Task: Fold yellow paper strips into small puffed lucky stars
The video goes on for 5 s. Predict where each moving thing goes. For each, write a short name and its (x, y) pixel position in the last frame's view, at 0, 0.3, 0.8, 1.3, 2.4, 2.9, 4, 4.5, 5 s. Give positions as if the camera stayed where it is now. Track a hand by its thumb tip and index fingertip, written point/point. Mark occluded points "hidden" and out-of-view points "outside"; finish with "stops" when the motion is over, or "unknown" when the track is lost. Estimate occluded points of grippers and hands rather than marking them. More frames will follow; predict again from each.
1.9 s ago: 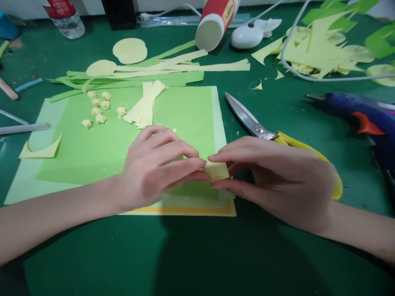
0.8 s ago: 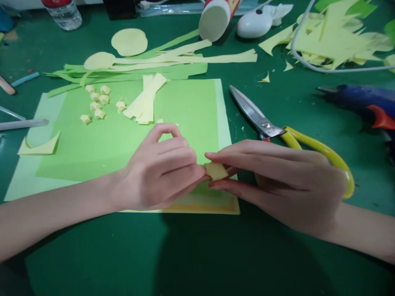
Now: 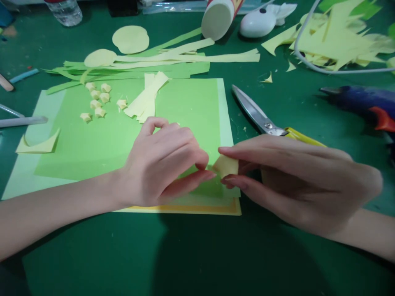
small yellow paper star: (226, 167) (222, 169) (215, 179) (216, 169) (218, 177) (211, 185) (217, 172) (217, 177) (216, 184)
left hand: (211, 169)/(198, 171) (216, 170)/(202, 167) (200, 167)/(188, 184) (204, 167)/(192, 175) (200, 167)/(190, 175) (198, 185)/(180, 190) (206, 171)/(200, 168) (201, 167)/(197, 171) (196, 170)/(189, 175)
right hand: (227, 173)/(218, 163) (226, 173)/(216, 167) (221, 182)/(204, 180) (224, 175)/(213, 174) (226, 171)/(211, 168) (221, 177)/(211, 176) (222, 170)/(209, 164) (224, 182)/(213, 177) (223, 187)/(213, 184)

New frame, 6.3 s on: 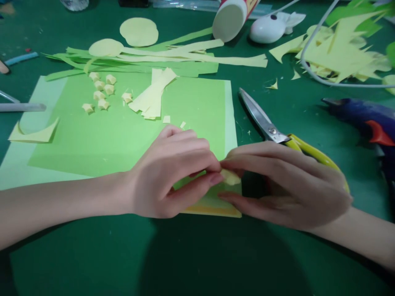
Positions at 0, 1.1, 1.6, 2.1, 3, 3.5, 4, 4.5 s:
small yellow paper star: (230, 177) (230, 172) (224, 173) (227, 173) (233, 179) (234, 181) (241, 186) (242, 192)
left hand: (221, 175)/(209, 188) (220, 166)/(224, 177) (215, 168)/(222, 175) (228, 179)/(232, 171) (233, 184)/(221, 189) (226, 185)/(225, 192) unknown
right hand: (222, 186)/(221, 179) (226, 180)/(226, 175) (220, 181)/(215, 175) (231, 180)/(225, 176) (229, 187)/(232, 180) (234, 193)/(236, 183) (247, 202)/(253, 185) (243, 204)/(248, 192)

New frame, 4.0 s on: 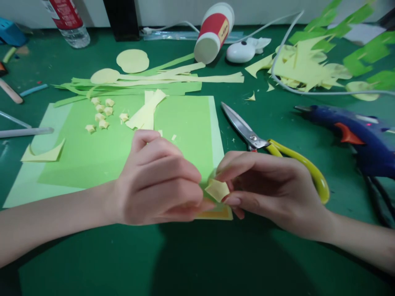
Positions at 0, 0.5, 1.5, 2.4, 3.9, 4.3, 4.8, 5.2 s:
small yellow paper star: (217, 190) (218, 195) (213, 195) (208, 189) (213, 192) (219, 212) (215, 216) (212, 203)
right hand: (223, 203)/(222, 189) (221, 206)/(219, 195) (213, 203)/(213, 198) (208, 199)/(210, 197) (213, 198)/(212, 191) (221, 220)/(211, 206) (221, 213)/(219, 220) (220, 196)/(219, 212)

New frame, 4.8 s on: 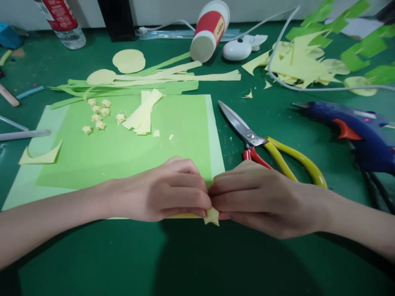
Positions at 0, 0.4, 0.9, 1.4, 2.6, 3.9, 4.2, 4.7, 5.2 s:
small yellow paper star: (212, 216) (209, 203) (202, 186) (203, 189) (204, 192) (204, 183) (202, 183) (200, 189) (205, 185)
left hand: (206, 216)/(203, 217) (203, 202)/(201, 206) (202, 192)/(188, 191) (201, 186)/(194, 194) (198, 185)/(188, 194) (200, 179)/(208, 174) (201, 183)/(190, 180) (190, 187)/(187, 198) (202, 192)/(182, 184)
right hand: (217, 213)/(216, 220) (217, 196)/(216, 212) (209, 189)/(210, 203) (207, 196)/(209, 201) (210, 195)/(211, 207) (209, 186)/(200, 173) (205, 182)/(199, 189) (200, 195)/(197, 199) (210, 191)/(205, 189)

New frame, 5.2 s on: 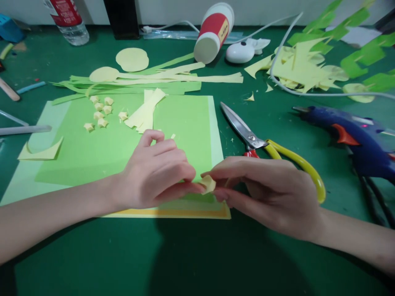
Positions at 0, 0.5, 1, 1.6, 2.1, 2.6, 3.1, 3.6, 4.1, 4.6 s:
small yellow paper star: (208, 184) (204, 175) (204, 187) (202, 181) (201, 182) (201, 184) (206, 183) (206, 180) stops
left hand: (205, 191)/(184, 184) (199, 177)/(182, 178) (196, 182)/(183, 190) (184, 179)/(185, 188) (189, 179)/(186, 187) (190, 180)/(182, 191) (183, 176)/(187, 189) (207, 187)/(203, 180) (205, 186)/(202, 180) (199, 178)/(202, 184)
right hand: (212, 191)/(208, 188) (215, 182)/(207, 183) (209, 191)/(207, 197) (208, 186)/(211, 199) (205, 187)/(206, 198) (206, 189)/(207, 198) (208, 190)/(208, 199) (213, 182)/(205, 193) (210, 188)/(205, 186) (209, 188)/(212, 181)

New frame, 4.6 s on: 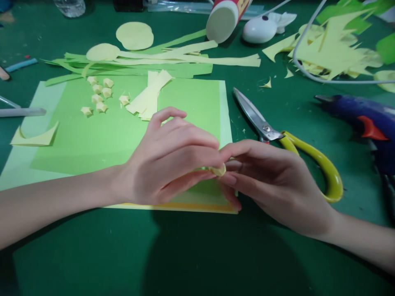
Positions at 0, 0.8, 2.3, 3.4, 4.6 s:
small yellow paper star: (217, 170) (223, 175) (218, 174) (217, 179) (215, 172)
left hand: (208, 170)/(213, 175) (218, 174)/(214, 179) (213, 172)/(207, 172) (204, 173)/(198, 182) (199, 166)/(197, 176)
right hand: (220, 180)/(224, 172) (217, 188)/(220, 172) (222, 186)/(210, 174) (222, 184)/(218, 195) (223, 175)/(220, 183)

